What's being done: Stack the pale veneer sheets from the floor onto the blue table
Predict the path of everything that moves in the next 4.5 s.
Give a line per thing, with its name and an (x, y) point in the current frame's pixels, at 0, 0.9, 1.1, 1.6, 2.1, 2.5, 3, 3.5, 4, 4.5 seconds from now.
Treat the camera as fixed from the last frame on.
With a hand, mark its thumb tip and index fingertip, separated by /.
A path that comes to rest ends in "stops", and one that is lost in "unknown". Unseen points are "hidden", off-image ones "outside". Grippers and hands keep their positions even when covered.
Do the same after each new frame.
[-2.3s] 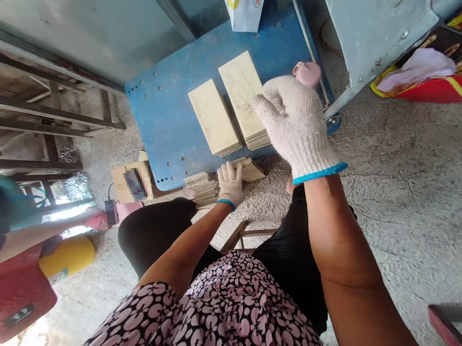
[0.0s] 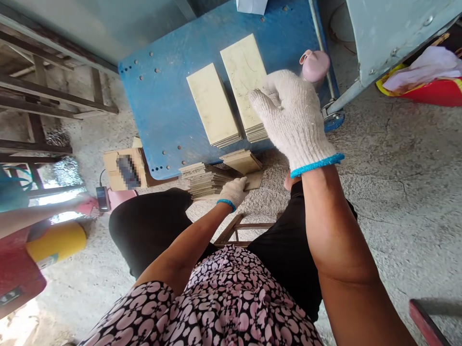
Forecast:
pale veneer sheet: (248, 182) (210, 188) (196, 190) (176, 116) (188, 96) (191, 98) (204, 98) (206, 97) stops
right hand: (252, 93)/(259, 97) (259, 93)/(262, 98) (261, 91)/(264, 96) (261, 89)/(264, 95) (255, 94)/(258, 94) (254, 96)/(257, 96) (253, 94)/(258, 98) (253, 95)/(258, 98) (251, 95)/(257, 99) (247, 94)/(256, 100)

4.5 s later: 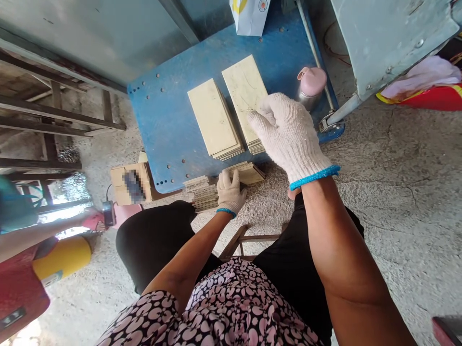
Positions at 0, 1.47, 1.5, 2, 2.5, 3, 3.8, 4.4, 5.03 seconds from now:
pale veneer sheet: (245, 175) (247, 190) (246, 190) (205, 227) (197, 157) (193, 113) (209, 113) (211, 113) (213, 111)
left hand: (244, 191)/(235, 172) (252, 195)/(252, 192) (251, 196)/(250, 193) (196, 221)/(195, 224) unknown
right hand: (249, 114)/(258, 118) (246, 114)/(257, 117) (247, 114)/(257, 117) (266, 112)/(271, 118) (266, 107)/(276, 118) (260, 110)/(267, 117) (258, 114)/(262, 118) (256, 114)/(264, 120) (259, 110)/(263, 113)

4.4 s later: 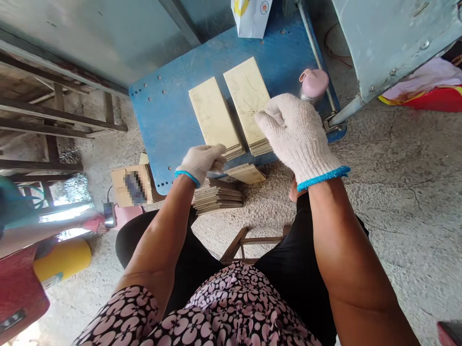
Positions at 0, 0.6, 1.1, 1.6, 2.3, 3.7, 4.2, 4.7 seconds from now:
pale veneer sheet: (246, 174) (246, 174) (246, 174) (246, 174) (250, 175) (251, 189) (225, 185) (165, 175)
left hand: (227, 150)/(225, 155) (240, 138)/(204, 128) unknown
right hand: (259, 116)/(267, 122) (262, 112)/(266, 114) (258, 111)/(264, 115) (262, 109)/(266, 116) (262, 109)/(272, 117) (258, 114)/(267, 117) (262, 112)/(267, 114) (270, 112)/(279, 126)

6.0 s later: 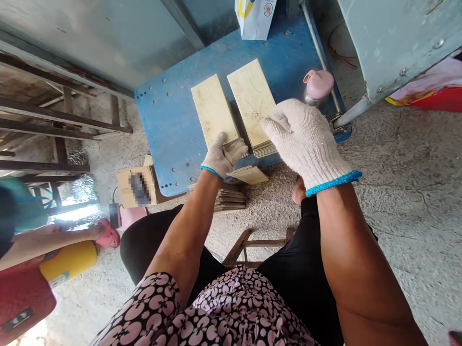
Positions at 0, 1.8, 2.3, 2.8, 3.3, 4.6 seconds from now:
pale veneer sheet: (250, 175) (250, 175) (250, 175) (250, 175) (249, 176) (252, 197)
left hand: (224, 133)/(237, 137) (230, 100)/(192, 100) (200, 139)/(177, 130) (250, 195)/(239, 174) (247, 192)/(240, 173) (257, 203)/(254, 201)
right hand: (264, 121)/(270, 124) (254, 132)/(259, 128) (253, 126)/(263, 125) (255, 126)/(263, 128) (253, 129)/(262, 130) (255, 127)/(264, 127)

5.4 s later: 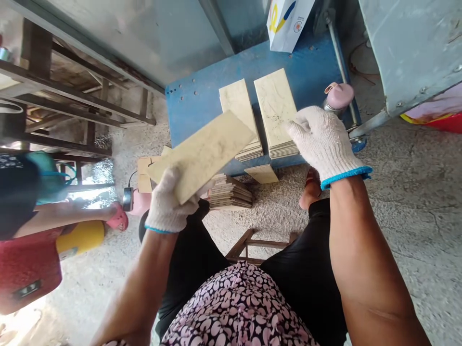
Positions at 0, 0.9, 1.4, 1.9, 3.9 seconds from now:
pale veneer sheet: (201, 156) (230, 108) (245, 109) (248, 112) (248, 112)
pale veneer sheet: (261, 174) (261, 174) (261, 174) (261, 174) (208, 122)
left hand: (178, 166)/(192, 164) (219, 121)/(224, 118) (253, 138)/(261, 144) (268, 166)/(267, 170) (193, 135)/(198, 129)
right hand: (288, 126)/(292, 125) (286, 126)/(290, 126) (286, 124)/(291, 126) (284, 124)/(290, 129) (299, 119)/(305, 130)

